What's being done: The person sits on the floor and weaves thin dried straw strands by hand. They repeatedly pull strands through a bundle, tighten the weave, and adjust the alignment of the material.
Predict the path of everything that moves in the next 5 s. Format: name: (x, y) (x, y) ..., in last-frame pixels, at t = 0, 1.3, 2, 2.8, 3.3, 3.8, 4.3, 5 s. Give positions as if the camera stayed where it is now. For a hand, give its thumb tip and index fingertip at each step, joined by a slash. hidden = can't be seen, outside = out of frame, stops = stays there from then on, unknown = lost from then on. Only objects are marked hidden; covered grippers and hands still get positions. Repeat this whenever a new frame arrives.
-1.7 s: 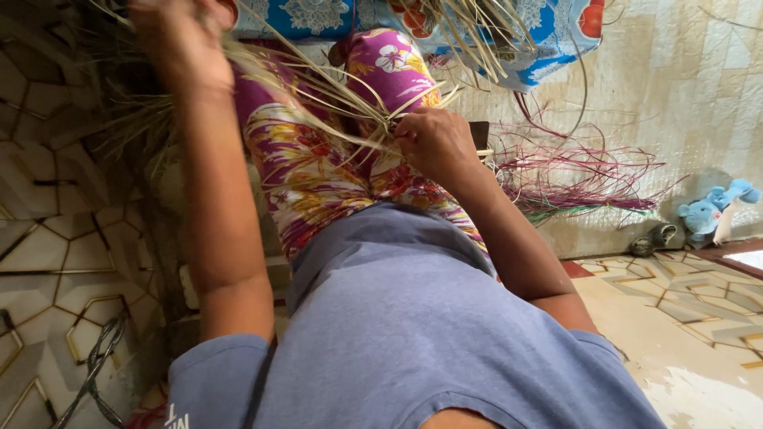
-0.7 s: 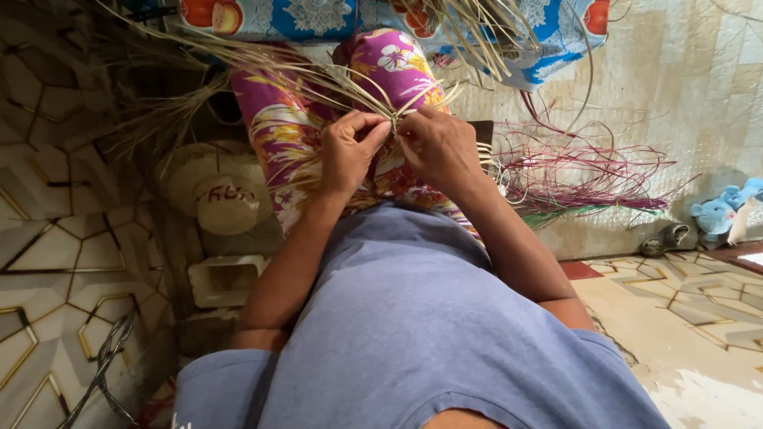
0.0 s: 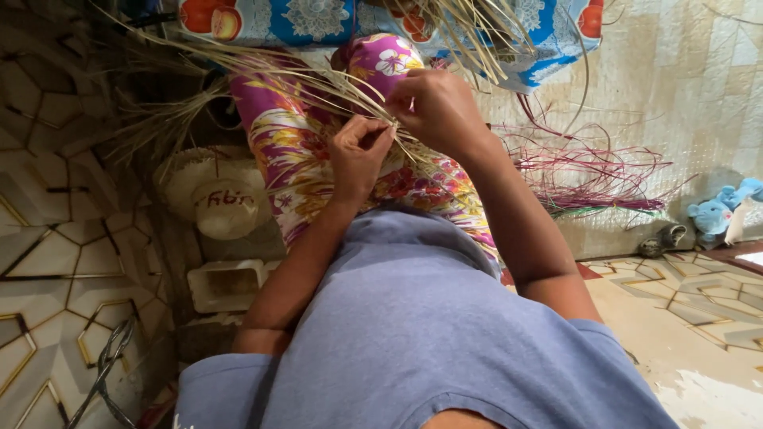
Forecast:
woven straw bundle: (391, 123) (394, 125) (388, 125) (390, 126) (387, 120) (400, 133) (404, 137) (401, 141)
left hand: (393, 128)/(391, 129) (389, 129)/(386, 129) (375, 130)/(372, 131) (387, 133)/(389, 127) (393, 138)/(388, 136) (393, 136)/(392, 135) (394, 137)/(392, 138) (398, 141)/(397, 142)
right hand: (393, 102)/(391, 111) (338, 205)/(346, 202) (395, 127)/(392, 122) (397, 131)/(394, 125) (384, 120)/(384, 114) (404, 157)/(400, 148) (426, 147)/(428, 154) (404, 166)/(412, 161)

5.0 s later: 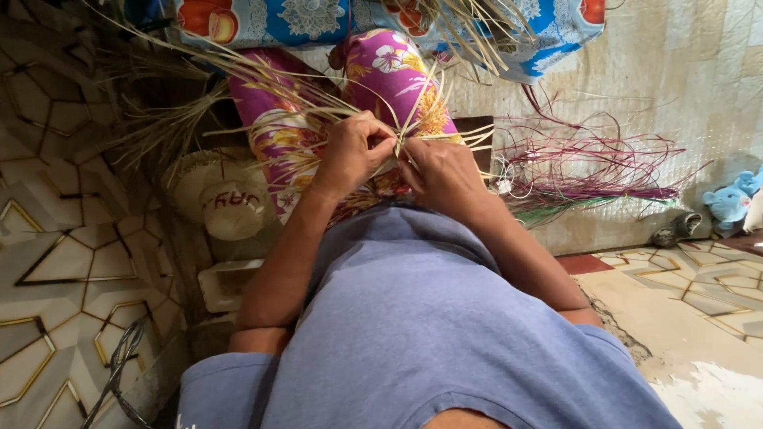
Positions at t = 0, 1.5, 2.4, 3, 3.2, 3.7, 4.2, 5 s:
right hand: (402, 165)/(410, 160) (399, 134)/(400, 125) (402, 119)/(393, 132) (403, 122)/(406, 135) (415, 125)/(425, 143) (399, 131)/(426, 143) (387, 119)/(374, 123) (417, 167)/(424, 166)

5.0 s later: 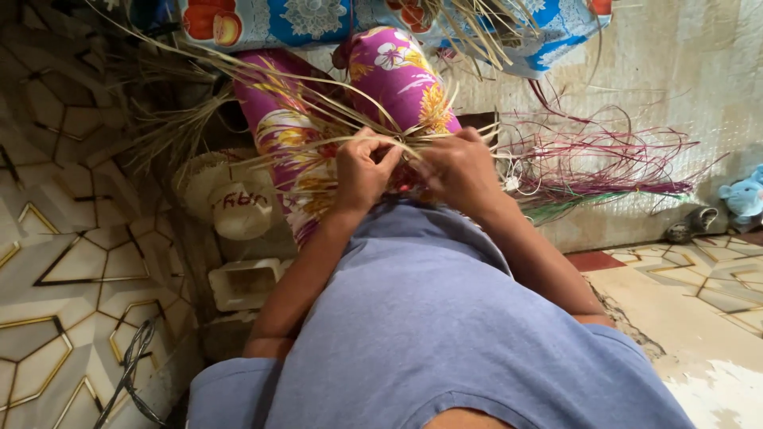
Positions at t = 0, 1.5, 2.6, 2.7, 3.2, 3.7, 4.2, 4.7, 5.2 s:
left hand: (401, 149)/(396, 147) (390, 138)/(381, 137) (345, 136)/(360, 164) (373, 152)/(386, 183) (411, 122)/(395, 124) (34, 3)/outside (379, 134)/(369, 122) (395, 132)/(384, 137) (399, 131)/(385, 136)
right hand: (419, 164)/(426, 164) (398, 144)/(399, 162) (402, 143)/(407, 164) (403, 142)/(409, 164) (394, 164)/(409, 171) (398, 151)/(416, 171) (395, 143)/(400, 157) (496, 172)/(491, 188) (518, 246)/(523, 257)

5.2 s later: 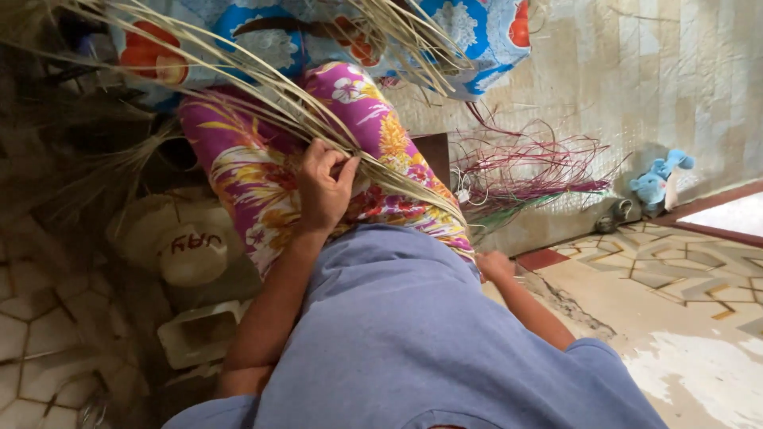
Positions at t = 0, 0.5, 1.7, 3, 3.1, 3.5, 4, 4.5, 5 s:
single straw strand: hidden hidden hidden (351, 24) (355, 16) (378, 52) (374, 62) (249, 179) (318, 129)
left hand: (359, 158)/(346, 163) (365, 160)/(351, 164) (333, 144)/(335, 144) (365, 53)/(367, 62) (360, 40)/(363, 55) (369, 57)/(373, 60) (365, 60)/(359, 67) (124, 235)/(122, 239) (354, 157)/(348, 163)
right hand: (477, 253)/(483, 263) (488, 107)/(492, 101) (414, 43)/(417, 50) (436, 71)/(444, 42) (448, 74)/(462, 42) (462, 37)/(488, 12) (386, 61)/(387, 63) (420, 111)/(421, 117) (371, 159)/(382, 153)

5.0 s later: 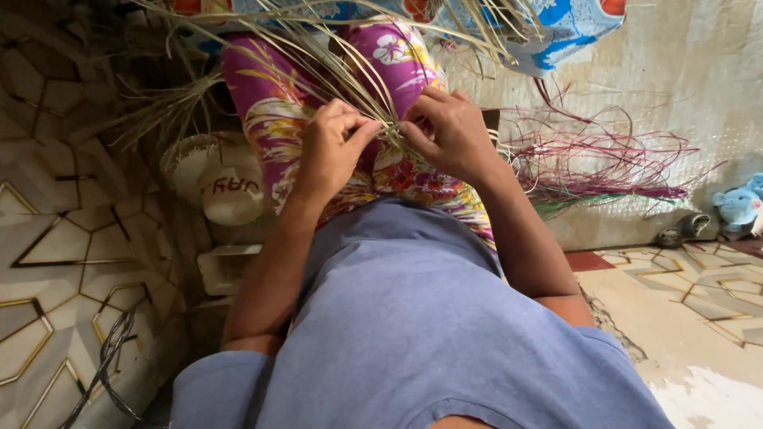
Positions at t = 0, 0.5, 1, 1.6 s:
left hand: (381, 125)/(374, 130) (383, 141)/(382, 136) (389, 137)/(391, 137) (384, 137)/(384, 136)

